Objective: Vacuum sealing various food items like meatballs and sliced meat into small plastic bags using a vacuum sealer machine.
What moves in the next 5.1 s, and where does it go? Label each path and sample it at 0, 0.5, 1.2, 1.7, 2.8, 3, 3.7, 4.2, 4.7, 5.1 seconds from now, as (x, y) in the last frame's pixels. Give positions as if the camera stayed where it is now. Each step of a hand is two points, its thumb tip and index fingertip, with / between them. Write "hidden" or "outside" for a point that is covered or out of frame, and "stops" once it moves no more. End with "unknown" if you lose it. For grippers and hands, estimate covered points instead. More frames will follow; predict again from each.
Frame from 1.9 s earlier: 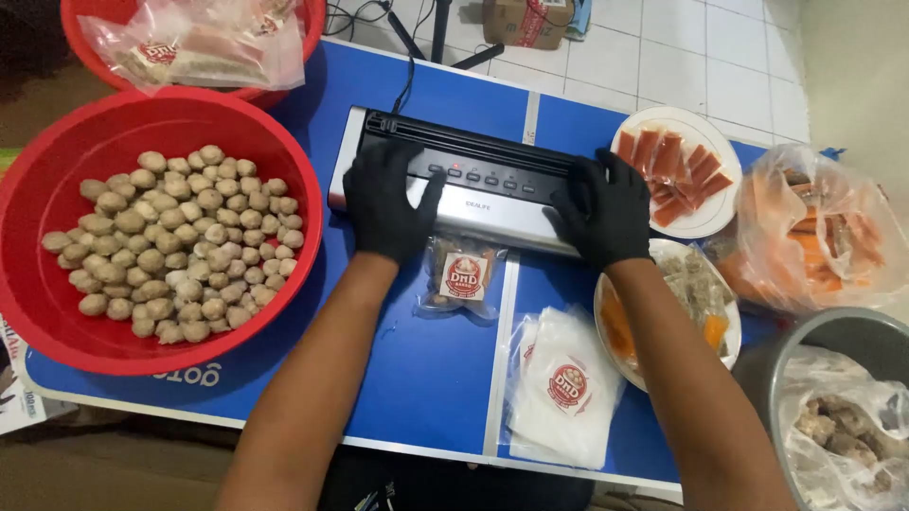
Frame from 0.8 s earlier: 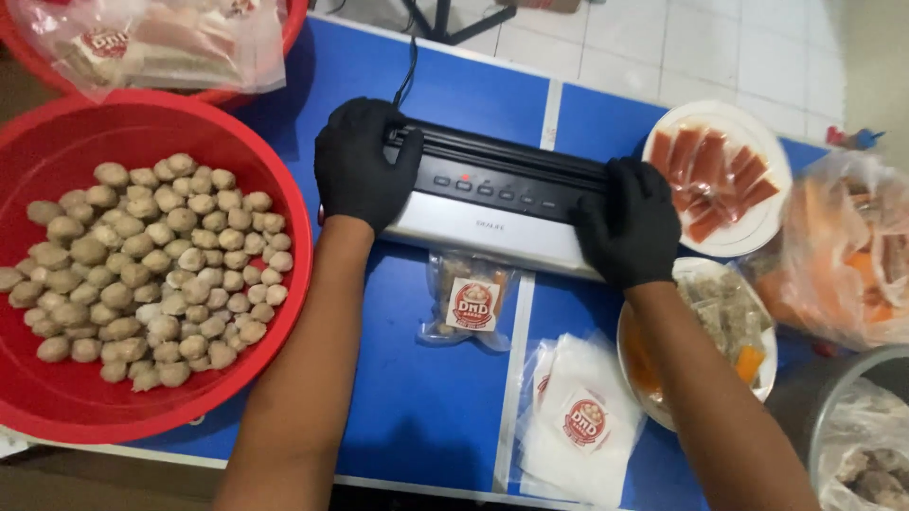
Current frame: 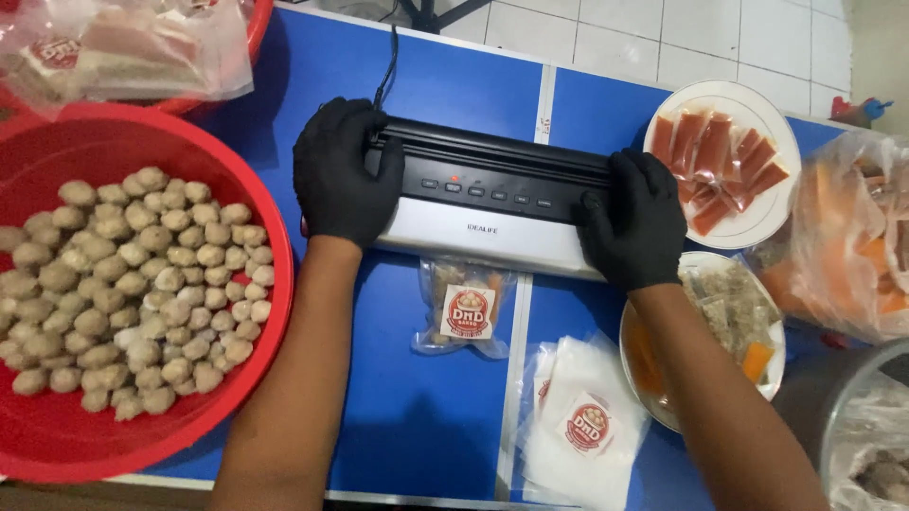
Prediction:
left hand: (394, 139)/(384, 119) (426, 210)/(416, 195) (422, 220)/(402, 220) (408, 211)/(394, 227) stops
right hand: (586, 197)/(616, 156) (504, 243)/(507, 216) (510, 240)/(514, 182) (614, 187)/(607, 191) (631, 190)/(624, 203) (632, 186)/(622, 202) (629, 185)/(620, 203) (628, 194)/(620, 206) stops

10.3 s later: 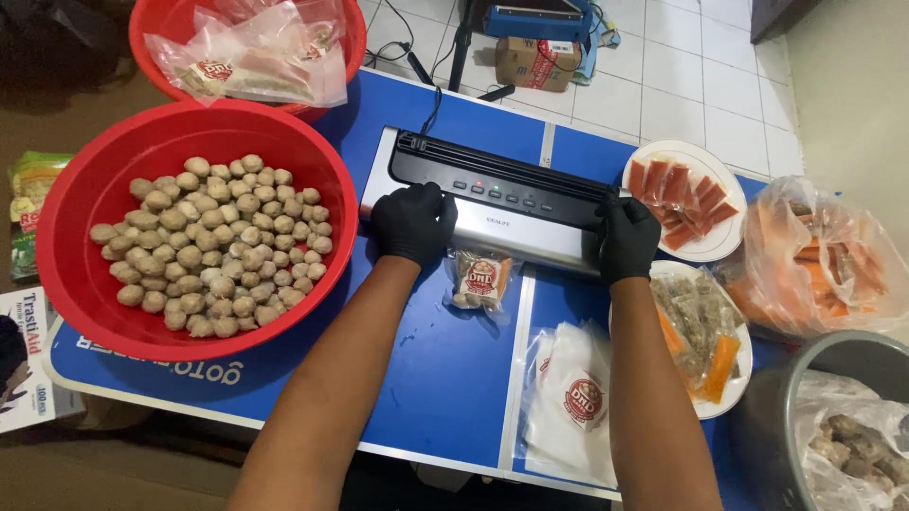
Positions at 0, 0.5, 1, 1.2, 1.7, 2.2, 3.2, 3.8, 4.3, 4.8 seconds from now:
left hand: (444, 198)/(435, 212) (444, 197)/(435, 211) (445, 197)/(434, 211) (445, 197)/(433, 213) (444, 198)/(433, 211) (445, 197)/(433, 211) (452, 211)/(455, 183) (451, 213)/(427, 177) (413, 198)/(375, 172) (416, 193)/(366, 166)
right hand: (612, 196)/(605, 205) (610, 200)/(603, 207) (610, 199)/(603, 208) (611, 197)/(604, 206) (610, 197)/(605, 207) (610, 197)/(604, 207) (601, 200)/(596, 207) (581, 231)/(586, 232) (605, 253)/(641, 242) (599, 244)/(627, 244)

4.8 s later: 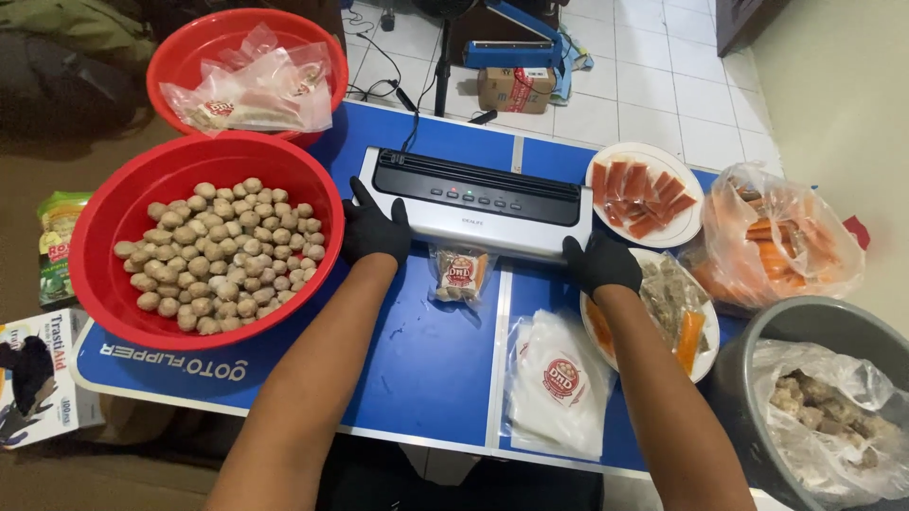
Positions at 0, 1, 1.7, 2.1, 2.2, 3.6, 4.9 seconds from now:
black and silver vacuum sealer lid: (473, 207) (473, 207) (473, 207) (473, 207) (473, 207) (473, 207) (474, 186)
left hand: (396, 199)/(351, 179) (397, 202)/(352, 179) (397, 202)/(352, 179) (396, 200)/(350, 177) (397, 200)/(351, 177) (398, 202)/(353, 180) (416, 199)/(351, 174)
right hand: (562, 233)/(591, 234) (416, 220)/(432, 188) (417, 217)/(436, 186) (418, 217)/(437, 186) (417, 217)/(436, 187) (553, 245)/(590, 272) (599, 205)/(605, 228)

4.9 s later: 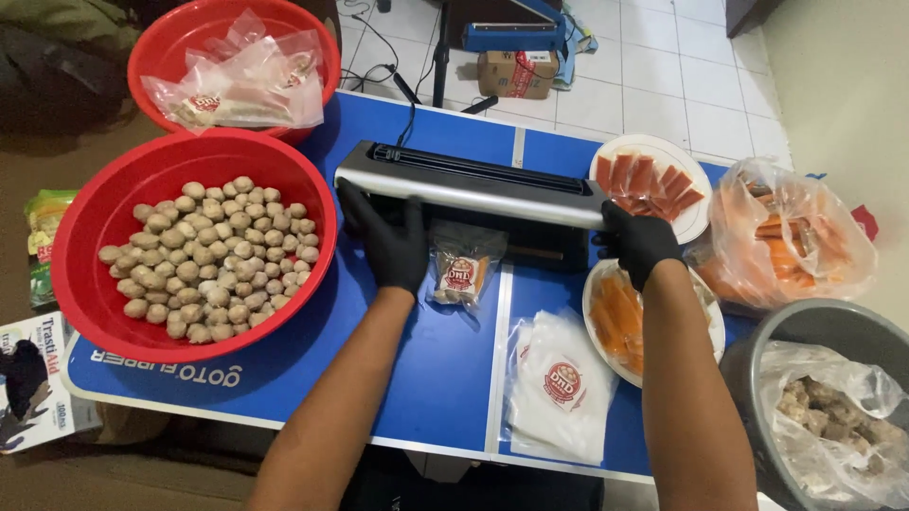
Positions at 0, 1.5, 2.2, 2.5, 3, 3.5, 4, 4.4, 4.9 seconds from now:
black and silver vacuum sealer lid: (473, 186) (483, 118) (480, 134) (491, 114) (487, 123) stops
small labeled plastic bag filled with food: (462, 270) (202, 60) (216, 72) stops
empty clear plastic bag with red logo: (561, 386) (561, 386) (561, 386) (561, 386) (561, 386) (561, 386) (566, 399) (535, 426) (512, 414)
left hand: (412, 200)/(344, 176) (213, 77)/(185, 85) (230, 113)/(218, 88) (220, 245)/(212, 205) (219, 305)/(212, 265) (379, 371)/(385, 347) (440, 434)/(451, 413) (475, 414)/(500, 425) (481, 386)/(491, 384)
right hand: (603, 206)/(610, 229) (614, 125)/(621, 122) (612, 162)/(623, 147) (618, 125)/(632, 105) (610, 189)/(626, 174) (544, 410)/(564, 374) (561, 412)/(570, 390) (538, 448)/(536, 435) (528, 453)/(532, 431)

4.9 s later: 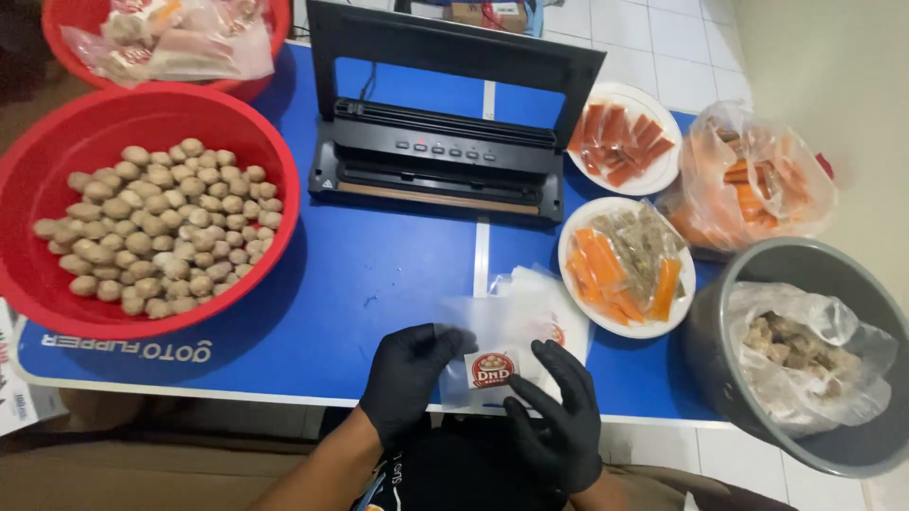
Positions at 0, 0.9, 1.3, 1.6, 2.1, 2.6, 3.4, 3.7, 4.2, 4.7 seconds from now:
empty clear plastic bag with red logo: (494, 355) (427, 360) (420, 356) (417, 358) (417, 361) (410, 316) (327, 328) (327, 323) (214, 319) (22, 264)
left hand: (462, 337)/(472, 335) (407, 357)/(403, 352) (399, 353)/(396, 349) (393, 350)/(393, 343) (397, 353)/(395, 345) (306, 350)/(277, 320) (296, 324)/(353, 273) (293, 330)/(327, 267) (171, 328)/(203, 272) outside
right hand: (511, 397)/(515, 375) (456, 344)/(462, 339) (443, 339)/(442, 329) (442, 343)/(445, 339) (427, 361)/(440, 350) (476, 297)/(460, 285) (397, 414)/(374, 386) (385, 366)/(399, 352) (281, 387)/(265, 341) (217, 242)/(206, 217)

